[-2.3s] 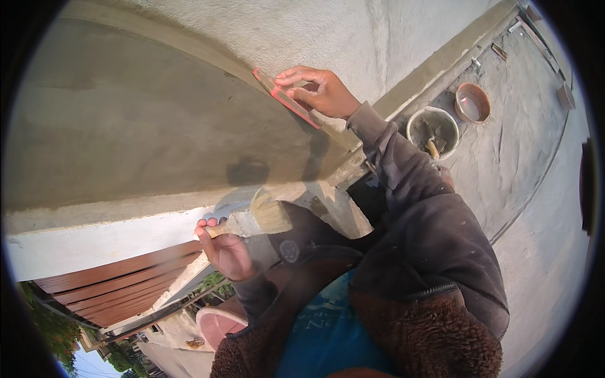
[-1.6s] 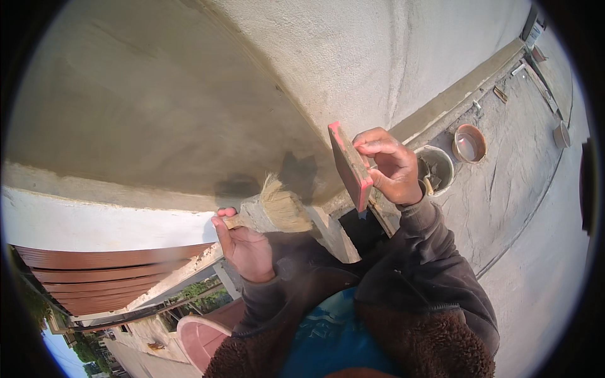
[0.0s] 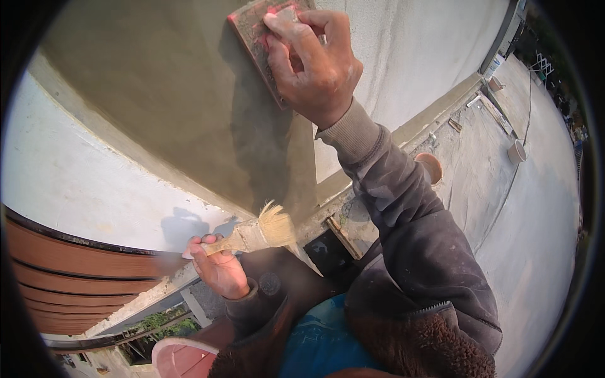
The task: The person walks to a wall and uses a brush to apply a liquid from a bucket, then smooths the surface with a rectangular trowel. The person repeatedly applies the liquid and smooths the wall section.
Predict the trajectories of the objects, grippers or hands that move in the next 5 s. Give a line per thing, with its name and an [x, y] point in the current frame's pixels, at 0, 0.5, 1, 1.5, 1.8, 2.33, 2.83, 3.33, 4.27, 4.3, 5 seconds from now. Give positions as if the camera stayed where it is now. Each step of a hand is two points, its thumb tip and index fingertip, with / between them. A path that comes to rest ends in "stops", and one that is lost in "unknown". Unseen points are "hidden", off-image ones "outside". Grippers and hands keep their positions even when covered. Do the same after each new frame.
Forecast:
red rectangular plastering trowel: [268, 45] [318, 141] outside [336, 156] [338, 55] [318, 53] [339, 113] [292, 54] [253, 4] [246, 2] [350, 128]
wooden-handled paintbrush: [246, 237] [248, 232] [254, 231] [247, 235] [247, 237] [243, 239] [242, 241] [244, 241] [244, 243] [242, 247] [283, 223]
left hand: [191, 250]/[196, 240] [193, 240]/[197, 230] [195, 240]/[202, 228] [192, 242]/[196, 232] [191, 244]/[195, 235] [192, 247]/[196, 239] [188, 248]/[193, 239] [190, 247]/[195, 237] [192, 250]/[198, 242] [191, 255]/[196, 246] [229, 230]/[238, 223]
right hand: [272, 40]/[274, 27] [320, 151]/[314, 145] unknown

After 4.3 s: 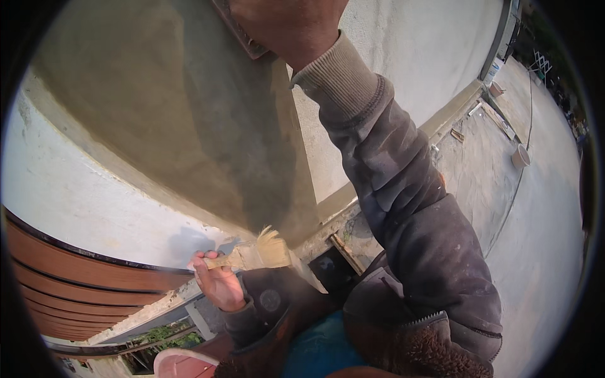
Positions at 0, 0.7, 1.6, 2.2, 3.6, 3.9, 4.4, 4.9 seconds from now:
red rectangular plastering trowel: [241, 24] [345, 145] [325, 104] [304, 114] hidden [268, 79] hidden [339, 174]
wooden-handled paintbrush: [243, 257] [283, 235] [257, 247] [253, 245] [258, 231] [241, 245] [255, 230] [228, 223]
left hand: [194, 262]/[199, 254] [231, 241]/[239, 234] [211, 249]/[219, 244] [207, 249]/[215, 242] [206, 243]/[211, 232] [192, 261]/[196, 252] [204, 244]/[208, 234] [193, 256]/[180, 249]
right hand: [256, 20]/outside [352, 153]/[353, 129] [334, 98]/[327, 82] [306, 104]/[297, 90] unknown

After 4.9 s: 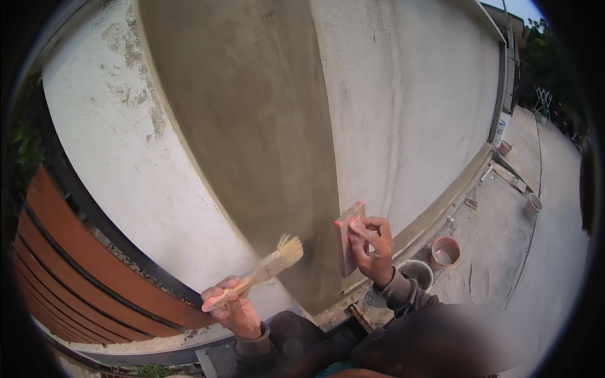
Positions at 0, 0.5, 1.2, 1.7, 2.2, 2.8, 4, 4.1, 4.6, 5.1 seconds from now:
red rectangular plastering trowel: [350, 237] [307, 111] [305, 147] [294, 185] [298, 198] [335, 211] [311, 182] [302, 183] [345, 282] [318, 195]
wooden-handled paintbrush: [262, 271] [277, 285] [253, 292] [251, 299] [253, 302] [278, 289] [269, 301] [266, 302] [299, 289] [277, 294]
left hand: [228, 294]/[215, 288] [241, 302]/[222, 294] [213, 304]/[205, 295] [212, 306]/[204, 298] [212, 303]/[206, 296] [241, 295]/[234, 290] [229, 308]/[223, 299] [227, 307]/[219, 298] [261, 291]/[257, 285] [235, 300]/[229, 293]
right hand: [353, 236]/[353, 224] [312, 94]/[317, 74] [308, 98]/[310, 81] [304, 174]/[305, 165] [301, 213]/[295, 203] [333, 218]/[339, 208] [317, 136]/[321, 127] [311, 181]/[314, 173] [354, 277]/[350, 261] [323, 190]/[333, 177]

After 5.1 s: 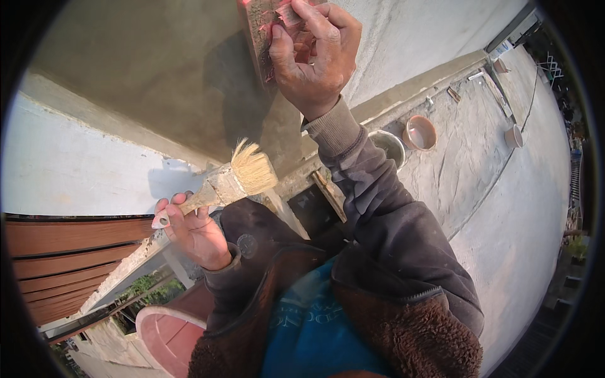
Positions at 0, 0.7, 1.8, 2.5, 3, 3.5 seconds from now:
red rectangular plastering trowel: [268, 33] [283, 73] [285, 69] [326, 61] [304, 76] [332, 129]
wooden-handled paintbrush: [219, 188] [212, 196] [213, 204] [219, 207] [218, 211] [218, 196]
right hand: [278, 27]/[298, 3] [277, 65]/[285, 55] [278, 10]/outside [339, 66]/[334, 39] [313, 75]/[301, 59] [335, 127]/[331, 110]

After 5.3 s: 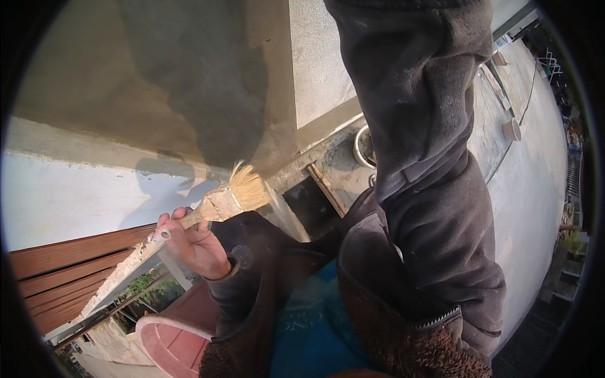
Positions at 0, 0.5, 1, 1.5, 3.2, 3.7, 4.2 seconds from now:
red rectangular plastering trowel: hidden [319, 111] [286, 71] [297, 102] outside [272, 108] outside
wooden-handled paintbrush: [216, 205] [214, 208] [227, 214] [231, 212] [211, 212] [207, 212] [202, 219]
left hand: [169, 229]/[164, 213] [174, 222]/[168, 210] [184, 227]/[182, 218] [189, 223]/[185, 213] [166, 230]/[163, 216] [163, 229]/[159, 214] [159, 234]/[157, 218]
right hand: outside [324, 113]/[325, 95] [295, 74]/[290, 59] [302, 98]/[296, 87] unknown

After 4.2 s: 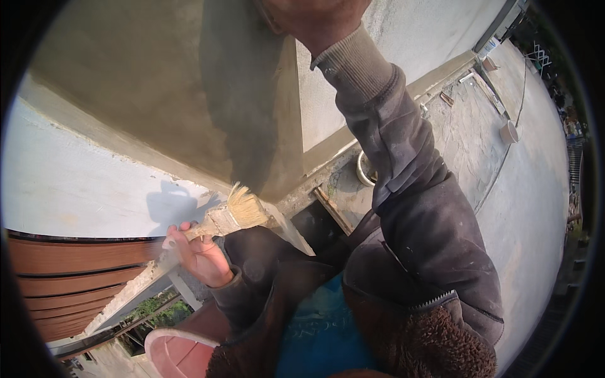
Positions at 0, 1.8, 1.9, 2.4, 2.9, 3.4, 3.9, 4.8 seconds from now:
red rectangular plastering trowel: [270, 16] [292, 53] [292, 67] outside [310, 30] [335, 18] [334, 175] [369, 139]
wooden-handled paintbrush: [217, 222] [229, 230] [229, 229] [229, 228] [233, 220] [209, 199] [147, 137] [240, 157]
left hand: [173, 232]/[173, 217] [187, 240]/[185, 233] [186, 239]/[184, 231] [187, 236]/[182, 229] [188, 229]/[184, 222] [164, 225]/[155, 216] [108, 187]/[73, 194] [178, 156]/[181, 142]
right hand: outside [293, 40]/[284, 23] [294, 59]/[286, 44] outside [327, 20]/[317, 6] [341, 16]/outside [340, 164]/[342, 151] [382, 128]/[374, 126]

